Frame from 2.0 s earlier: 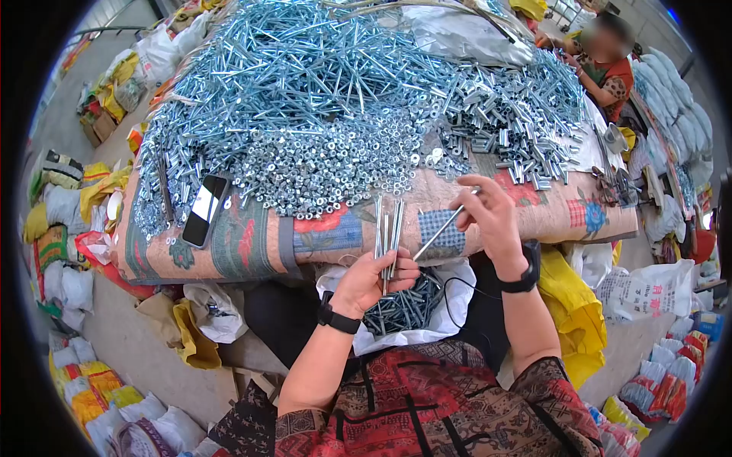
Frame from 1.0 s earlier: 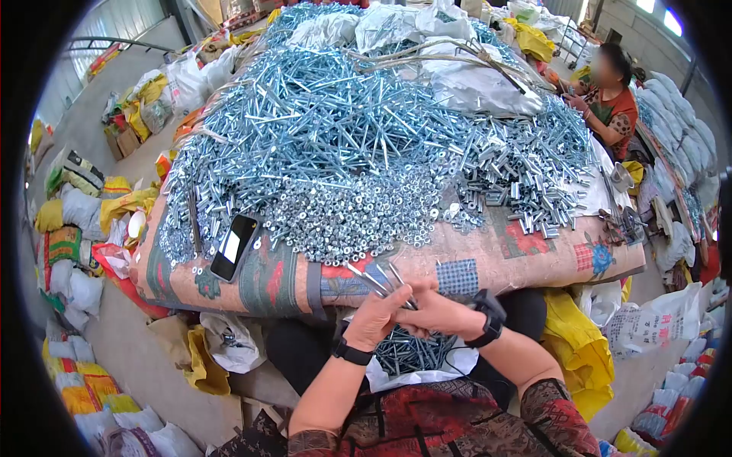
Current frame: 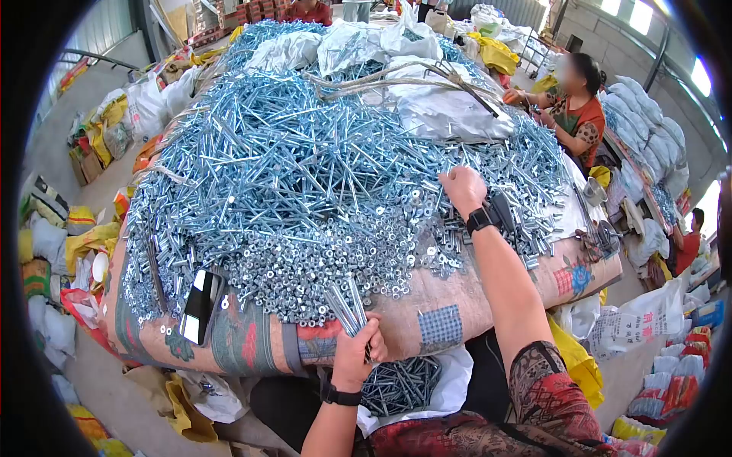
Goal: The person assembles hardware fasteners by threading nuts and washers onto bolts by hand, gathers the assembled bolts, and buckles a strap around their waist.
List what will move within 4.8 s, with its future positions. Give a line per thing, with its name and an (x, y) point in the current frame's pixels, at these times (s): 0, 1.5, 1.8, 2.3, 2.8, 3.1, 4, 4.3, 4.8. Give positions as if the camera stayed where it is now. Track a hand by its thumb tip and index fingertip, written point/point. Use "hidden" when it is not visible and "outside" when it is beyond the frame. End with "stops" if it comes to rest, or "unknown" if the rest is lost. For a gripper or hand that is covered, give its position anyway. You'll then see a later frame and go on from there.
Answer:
bundle of long silver bolts: (352, 318) (352, 317) (361, 323) (397, 338) (409, 350) (403, 355) (405, 355) (409, 361) (397, 359)
small handful of silver bolts: hidden (448, 140) (446, 193) (439, 327) (432, 323) hidden hidden hidden hidden
left hand: (375, 319)/(378, 316) (375, 320)/(379, 316) (379, 320)/(386, 318) (409, 327)/(425, 327) (423, 349)/(427, 348) (410, 343)/(422, 344) (420, 357)/(427, 346) (426, 371)/(430, 358) (407, 354)/(418, 351)
right hand: (443, 176)/(453, 178) (440, 144)/(445, 145) (475, 186)/(474, 186) (461, 299)/(453, 297) (438, 279)/(438, 289) (431, 329)/(434, 318) (428, 325)/(426, 306) (415, 331)/(408, 312) (441, 353)/(437, 343)

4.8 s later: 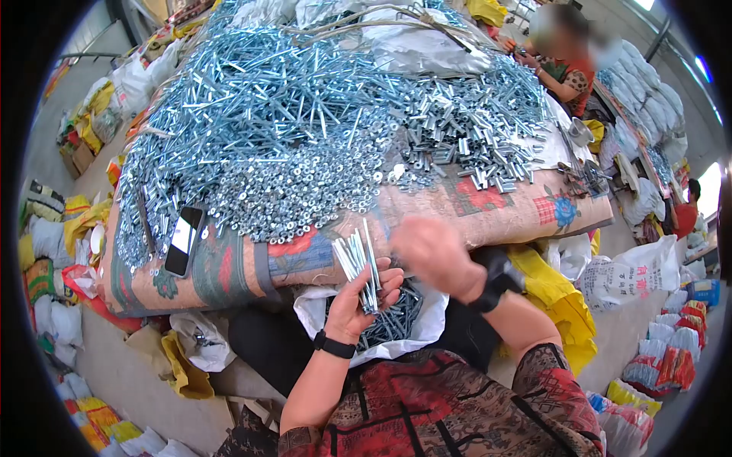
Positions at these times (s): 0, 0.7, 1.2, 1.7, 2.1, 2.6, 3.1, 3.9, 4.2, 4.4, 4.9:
bundle of long silver bolts: (360, 270) (362, 274) (355, 283) (356, 284) (339, 274) (326, 274) (324, 280) (329, 283) (338, 272) (332, 240) (220, 148)
long silver bolt: hidden (381, 256) (379, 266) (384, 271) (386, 256) (353, 260) (356, 263) (366, 264) (372, 256) (373, 212) (337, 197)
short metal sleeve: hidden hidden (401, 217) (399, 235) (374, 283) (352, 280) (351, 283) (358, 286) (367, 277) (367, 240) hidden
left hand: (369, 263)/(382, 263) (380, 278)/(386, 278) (377, 294)/(378, 296) (376, 303)/(373, 303) (366, 287)/(367, 284) (349, 283)/(349, 281) (345, 287)/(347, 288) (353, 289)/(357, 292) (363, 280)/(366, 282) (358, 249)/(362, 248) (251, 142)/(256, 141)
right hand: (400, 257)/(393, 244) (425, 182)/(424, 171) (403, 210)/(400, 201) (404, 225)/(404, 215) (383, 254)/(386, 250) (417, 186)/(419, 178) (378, 189)/(379, 183) (383, 232)/(374, 220) (394, 223)/(379, 213) (405, 146)/(393, 124) (559, 253)/(556, 263)

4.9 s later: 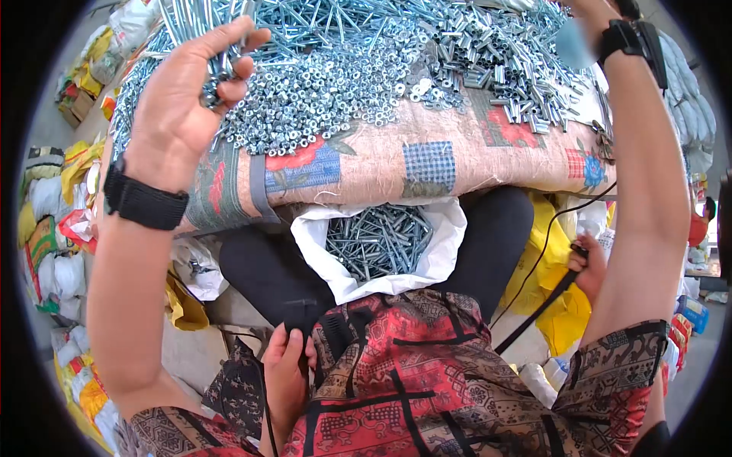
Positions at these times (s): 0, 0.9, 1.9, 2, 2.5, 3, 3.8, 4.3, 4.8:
bundle of long silver bolts: (204, 34) (224, 69) (241, 64) (245, 66) (232, 70) (240, 68) (236, 83) (220, 90) (227, 92)
long silver bolt: (352, 96) (261, 57) (280, 52) (283, 51) (274, 42) (285, 42) (273, 63) (258, 67) (280, 44)
short metal sleeve: hidden hidden (278, 54) (280, 55) (268, 59) (278, 58) (270, 72) (255, 77) (266, 84)
left hand: (244, 22)/(252, 25) (254, 56)/(259, 57) (276, 68)/(281, 70) (326, 152)/(325, 147) (412, 314)/(401, 296) (407, 319)/(398, 295) (316, 162)/(318, 156) (249, 86)/(254, 86) (261, 94)/(266, 97)
right hand: (586, 214)/(582, 224) (395, 256)/(385, 251) (422, 307)/(403, 292) (427, 312)/(408, 297) (431, 296)/(430, 296) (417, 299)/(414, 296) (395, 308)/(391, 312) (544, 163)/(537, 164) (523, 55)/(532, 62)

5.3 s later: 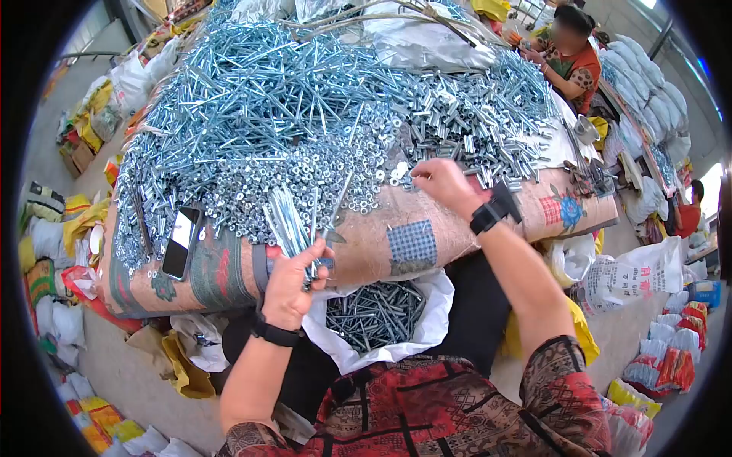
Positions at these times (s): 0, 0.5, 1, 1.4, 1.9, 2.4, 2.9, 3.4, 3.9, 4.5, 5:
bundle of long silver bolts: (292, 231) (298, 238) (274, 249) (288, 256) (309, 259) (313, 260) (304, 258) (307, 261) (311, 262) (322, 272) (318, 267)
long silver bolt: (339, 206) (335, 208) (302, 218) (324, 231) (356, 239) (359, 243) (359, 242) (357, 243) (357, 243) (362, 239) hidden
long silver bolt: hidden hidden hidden hidden (329, 243) (338, 245) (329, 243) (334, 244) (337, 245) (347, 250) (341, 257)
short metal sleeve: (327, 233) (330, 235) (303, 244) (319, 256) (343, 262) (348, 263) (345, 261) (345, 263) (345, 265) (347, 271) hidden
small silver hex nut: hidden hidden hidden (343, 199) (350, 249) (353, 252) (354, 250) (354, 251) (352, 255) hidden hidden
left hand: (320, 239)/(318, 236) (322, 243)/(323, 242) (296, 251)/(301, 246) (312, 264)/(316, 261) (336, 271)/(338, 270) (342, 275)/(337, 271) (339, 273)/(332, 269) (341, 274)/(334, 270) (341, 278)/(336, 272) (345, 280)/(341, 270) (340, 279)/(341, 280)
right hand: (416, 176)/(415, 170) (401, 182)/(400, 180) (339, 219)/(340, 212) (348, 191)/(344, 187) (352, 239)/(350, 228) (350, 230)/(343, 231) (356, 230)/(356, 230) (356, 230)/(364, 233) (353, 236)/(358, 229) (347, 256)/(353, 259) (467, 172)/(466, 167)

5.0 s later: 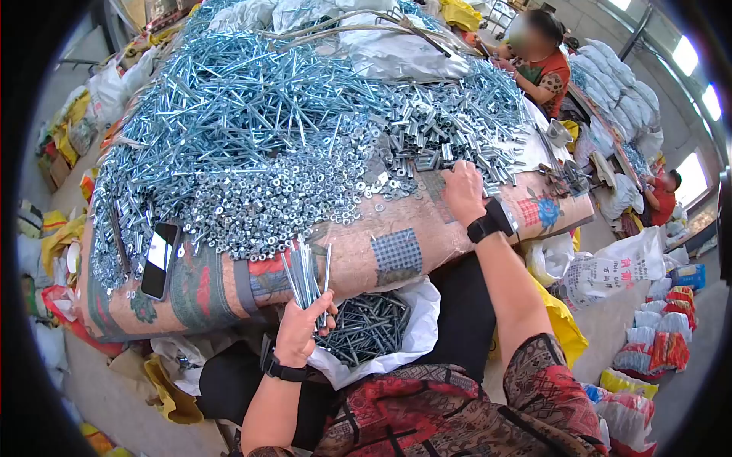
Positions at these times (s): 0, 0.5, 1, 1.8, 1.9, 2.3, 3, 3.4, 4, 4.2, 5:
bundle of long silver bolts: (304, 281) (304, 285) (310, 284) (321, 293) (323, 294) (318, 294) (297, 282) (296, 285) (294, 287) (275, 280) (285, 284)
long silver bolt: (327, 270) (328, 270) (341, 272) (358, 285) (361, 284) (361, 283) (327, 263) (326, 270) (328, 273) (310, 262) (322, 267)
short metal sleeve: hidden hidden hidden (385, 242) (381, 244) (375, 262) (325, 286) (323, 292) (323, 292) (309, 280) (315, 290)
small silver washer: hidden hidden hidden hidden hidden hidden hidden (360, 209) (332, 251) (328, 259) (316, 289)
left hand: (327, 292)/(329, 293) (327, 296)/(332, 296) (333, 296)/(338, 298) (344, 310)/(347, 312) (345, 311)/(349, 312) (346, 307)/(344, 308) (322, 292)/(325, 287) (320, 294)/(323, 293) (322, 294)/(322, 297) (307, 288)/(308, 288) (314, 294)/(313, 294)
right hand: (447, 179)/(446, 174) (453, 186)/(452, 180) (458, 195)/(461, 188) (389, 243)/(382, 231) (387, 243)/(382, 231) (377, 259)/(377, 251) (378, 207)/(377, 198) (363, 212)/(363, 207) (342, 249)/(335, 239) (330, 217)/(331, 212) (339, 231)/(336, 225)

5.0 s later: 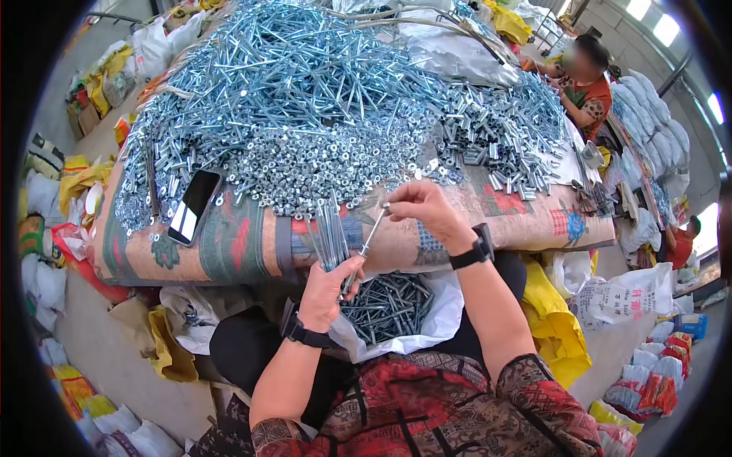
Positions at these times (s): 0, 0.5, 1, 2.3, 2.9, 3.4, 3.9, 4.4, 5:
bundle of long silver bolts: (332, 243) (338, 246) (346, 250) (344, 253) (362, 256) (349, 252) (358, 258) (365, 265) (347, 250)
long silver bolt: (372, 233) (390, 253) (399, 235) (392, 229) (406, 228) hidden hidden hidden hidden
long silver bolt: hidden hidden (374, 234) hidden hidden (373, 235) (395, 247) (406, 255) (388, 237)
short metal sleeve: (361, 254) (367, 275) (383, 255) (374, 252) (384, 246) hidden hidden hidden hidden
short metal sleeve: hidden hidden hidden hidden hidden hidden (443, 200) (432, 218) (377, 263)
small silver hex nut: (387, 206) (376, 266) (392, 244) (381, 242) hidden hidden hidden hidden hidden
small silver washer: (363, 252) (375, 251) (388, 249) (379, 245) hidden hidden hidden hidden hidden
left hand: (360, 257)/(358, 258) (363, 253)/(363, 259) (372, 263)/(372, 271) (368, 263)/(366, 260) (374, 266)/(372, 261) (368, 262)/(368, 268) (379, 277)/(378, 279) (384, 286)/(384, 287) (371, 269)/(373, 267)
right hand: (393, 201)/(390, 196) (388, 251)/(386, 246) (398, 224)/(391, 226) (392, 226)/(390, 214) (385, 246)/(386, 240) (458, 207)/(463, 207) (454, 198)/(449, 192) (443, 215)/(434, 210) (383, 251)/(379, 248)

